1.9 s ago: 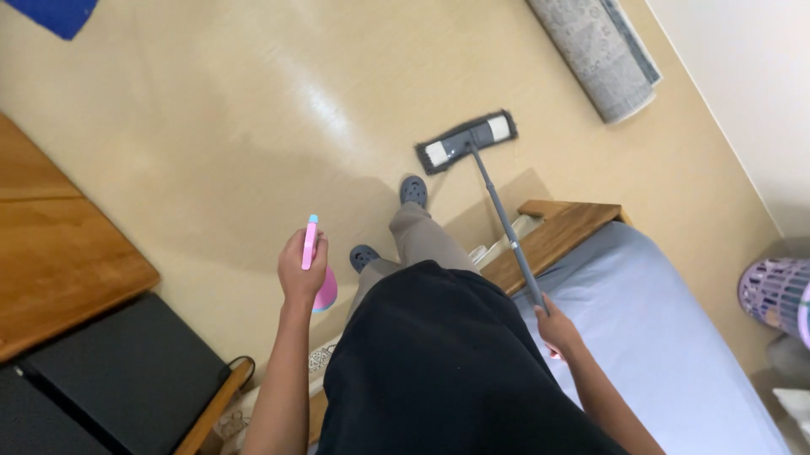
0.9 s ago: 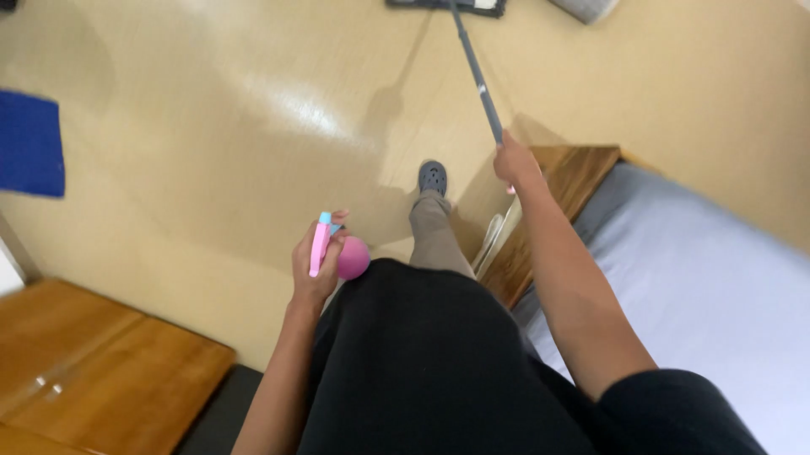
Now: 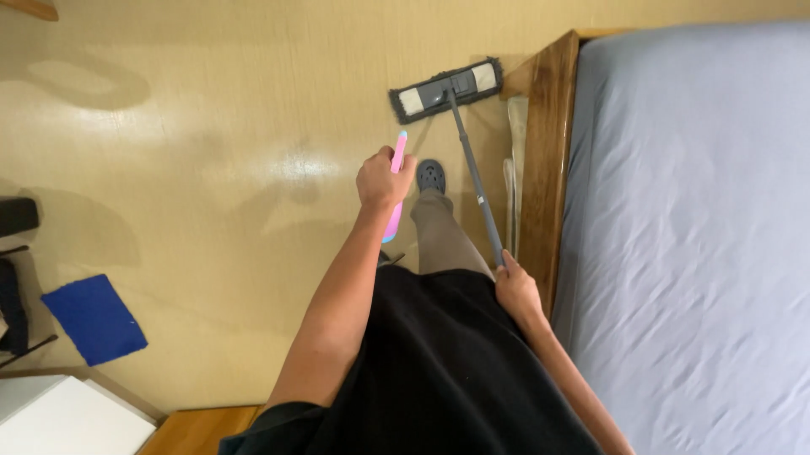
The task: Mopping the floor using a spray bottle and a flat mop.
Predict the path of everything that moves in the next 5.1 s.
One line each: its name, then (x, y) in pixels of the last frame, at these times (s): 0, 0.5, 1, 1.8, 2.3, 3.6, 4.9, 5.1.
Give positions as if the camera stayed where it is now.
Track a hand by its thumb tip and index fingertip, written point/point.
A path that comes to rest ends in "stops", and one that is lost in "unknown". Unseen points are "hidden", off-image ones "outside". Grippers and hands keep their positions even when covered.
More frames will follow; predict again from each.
gray flat mop: (463, 136) outside (434, 181) outside (358, 190) (209, 91) (157, 138) (112, 84)
pink spray bottle: (394, 196) (355, 225) (325, 235) (310, 218) (267, 258) (121, 197) outside outside
left hand: (405, 157)/(397, 165) (356, 185)/(352, 188) (329, 190)/(325, 201) (302, 174)/(298, 183) (264, 215)/(264, 224) (114, 147)/(116, 160) outside outside
right hand: (501, 267)/(506, 252) (480, 102)/(490, 84) (470, 313)/(480, 291) (435, 91)/(435, 91) (413, 312)/(424, 286) (250, 227)/(264, 210) (198, 248)/(214, 231) (129, 138)/(145, 128)

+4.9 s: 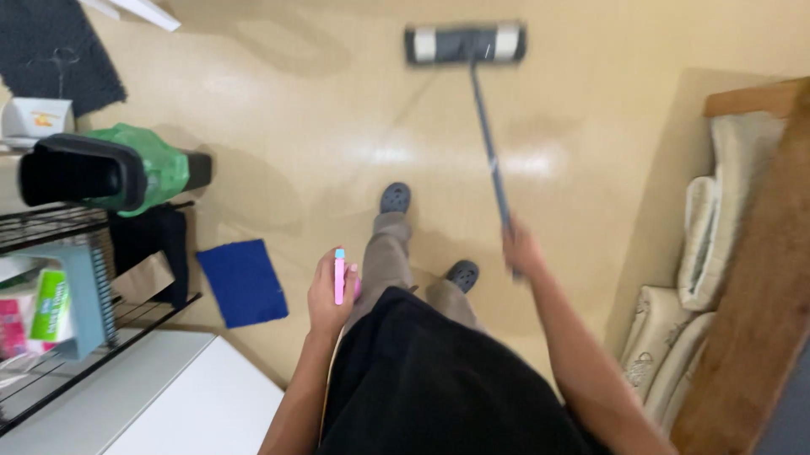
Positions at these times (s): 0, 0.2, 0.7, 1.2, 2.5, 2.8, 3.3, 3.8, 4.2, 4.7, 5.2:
gray flat mop: (482, 111) (468, 51) (475, 133) (510, 390) (630, 273) (528, 364) (435, 441) (459, 422) (456, 417) (364, 401) (456, 419)
pink spray bottle: (346, 282) (300, 270) (321, 260) (419, 366) (502, 312) (469, 344) (463, 375) (499, 404) (491, 410) (371, 413) (395, 387)
left hand: (352, 267)/(338, 248) (309, 254)/(296, 238) (333, 248)/(324, 227) (430, 355)/(434, 339) (509, 303)/(531, 295) (475, 346)/(492, 340) (500, 388)/(490, 373) (535, 429)/(523, 411) (523, 440)/(516, 417) (399, 442)/(401, 425) (430, 401)/(429, 390)
right hand: (504, 229)/(511, 214) (468, 108)/(473, 99) (487, 279)/(498, 258) outside (560, 360)/(573, 344) outside/(449, 451) outside outside (335, 412)/(345, 421) (201, 423)/(212, 416) (345, 418)/(357, 418)

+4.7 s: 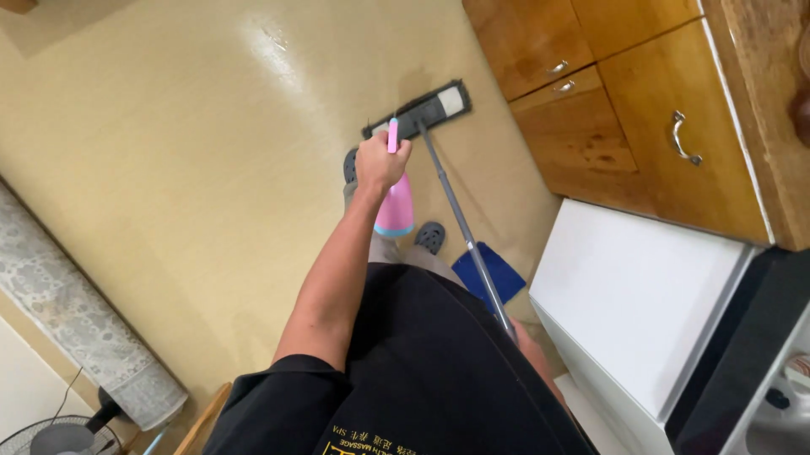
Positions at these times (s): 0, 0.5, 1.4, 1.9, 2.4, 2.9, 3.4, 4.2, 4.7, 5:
gray flat mop: (442, 174) (404, 61) (441, 124) (359, 9) (316, 2) (395, 201) (274, 63) (278, 190) (202, 116) (121, 56)
pink spray bottle: (395, 192) (329, 200) (371, 202) (313, 207) (281, 242) (327, 293) (247, 283) (138, 332) (96, 323) (20, 310)
left hand: (407, 143)/(397, 148) (326, 152)/(320, 159) (363, 165)/(358, 167) (301, 175)/(292, 172) (269, 216)/(258, 213) (324, 264)/(310, 255) (241, 261)/(227, 253) (124, 308)/(115, 304) (84, 304)/(79, 302) (13, 290)/(7, 287)
right hand: (505, 331)/(508, 317) (459, 189)/(462, 171) (521, 278)/(522, 255) (444, 119)/(445, 102) (386, 95)/(390, 76) (496, 319)/(490, 297) (328, 115)/(335, 124) (377, 305)/(381, 279) (300, 213)/(308, 202) (161, 105)/(174, 89)

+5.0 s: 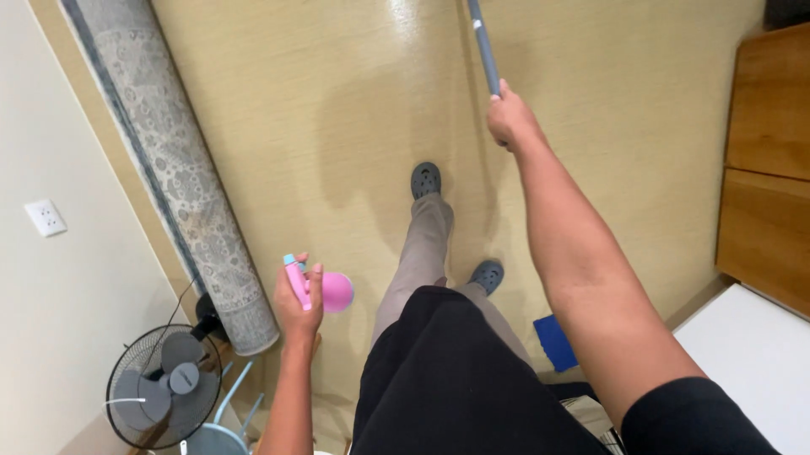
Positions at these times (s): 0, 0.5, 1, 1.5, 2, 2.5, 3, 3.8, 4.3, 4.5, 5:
gray flat mop: (480, 32) (469, 159) (456, 223) (355, 60) (341, 195) (313, 230) (227, 94) (180, 244) (47, 81) (72, 121) outside
pink spray bottle: (321, 288) (354, 334) (313, 364) (215, 305) (202, 377) (152, 389) (57, 357) (79, 395) outside outside outside
left hand: (321, 266)/(307, 257) (356, 316)/(341, 301) (315, 344)/(300, 332) (214, 289)/(201, 275) (196, 364)/(181, 347) (144, 374)/(132, 359) (51, 345)/(31, 334) (65, 382)/(55, 367) outside outside outside
right hand: (498, 102)/(506, 83) (510, 300)/(519, 277) (513, 375)/(520, 353) (366, 117)/(381, 97) (388, 326)/(401, 301) (367, 354)/(371, 332) (242, 152)/(268, 130) (242, 359)/(252, 336) (131, 179)/(150, 172) (145, 246)/(170, 224) (103, 92)/(128, 81)

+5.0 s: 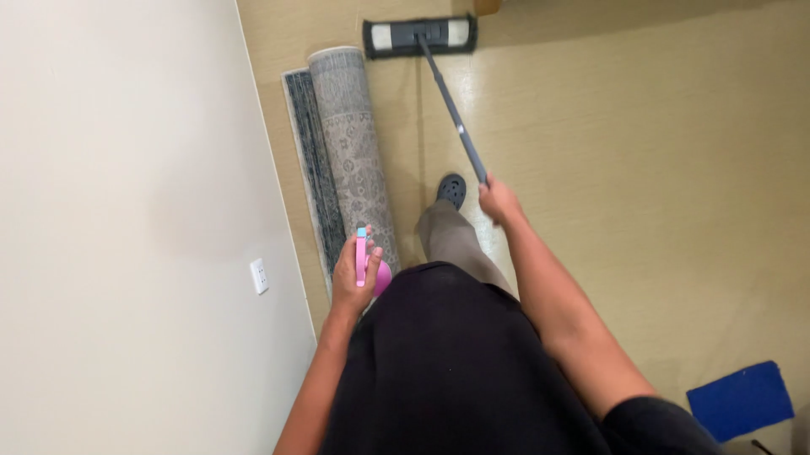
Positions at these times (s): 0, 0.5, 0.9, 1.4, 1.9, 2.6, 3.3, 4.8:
gray flat mop: (438, 78) outside (442, 37) (437, 32) (436, 25) (433, 24) outside outside
pink spray bottle: (372, 269) (373, 73) (375, 50) (379, 41) (376, 13) (363, 41) (312, 80) outside
left hand: (377, 250)/(366, 230) (366, 33)/(368, 29) outside/(374, 8) outside outside outside/(377, 6) (319, 31)/(313, 47) outside
right hand: (481, 185)/(487, 174) (490, 87)/(490, 96) (508, 149)/(514, 145) (497, 156)/(507, 151) (496, 148)/(503, 144) (487, 144)/(496, 141) (462, 40)/(464, 41) outside

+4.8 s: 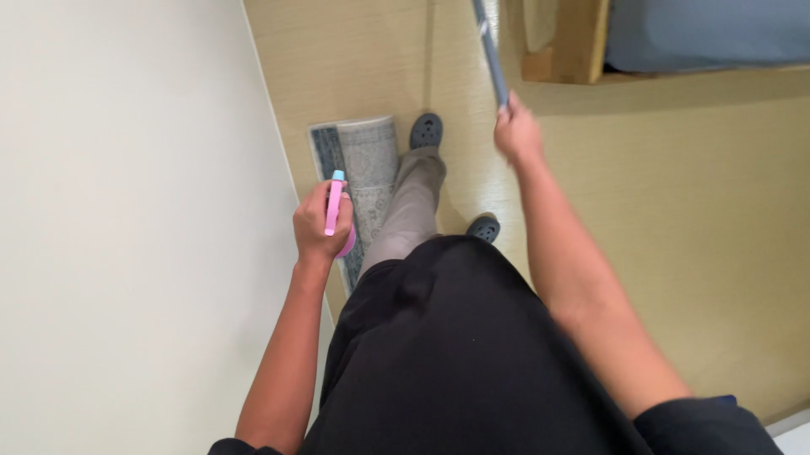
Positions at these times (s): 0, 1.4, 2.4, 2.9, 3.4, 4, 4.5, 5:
gray flat mop: (485, 32) (477, 60) (511, 30) (514, 88) (456, 95) (349, 75) (406, 61) (346, 41)
pink spray bottle: (339, 221) (345, 188) (463, 170) (503, 183) (509, 210) (525, 217) (459, 213) (452, 209)
left hand: (339, 194)/(337, 184) (355, 150)/(344, 141) (406, 138)/(418, 149) (449, 150)/(460, 163) (460, 184)/(462, 187) (466, 199)/(474, 199) (406, 194)/(417, 193) (404, 185)/(407, 186)
right hand: (503, 107)/(509, 90) (554, 231)/(565, 208) (700, 110)/(694, 76) (736, 152)/(725, 115) (665, 105)/(645, 77) (501, 45)/(485, 27) (601, 43)/(587, 19) (516, 9)/outside

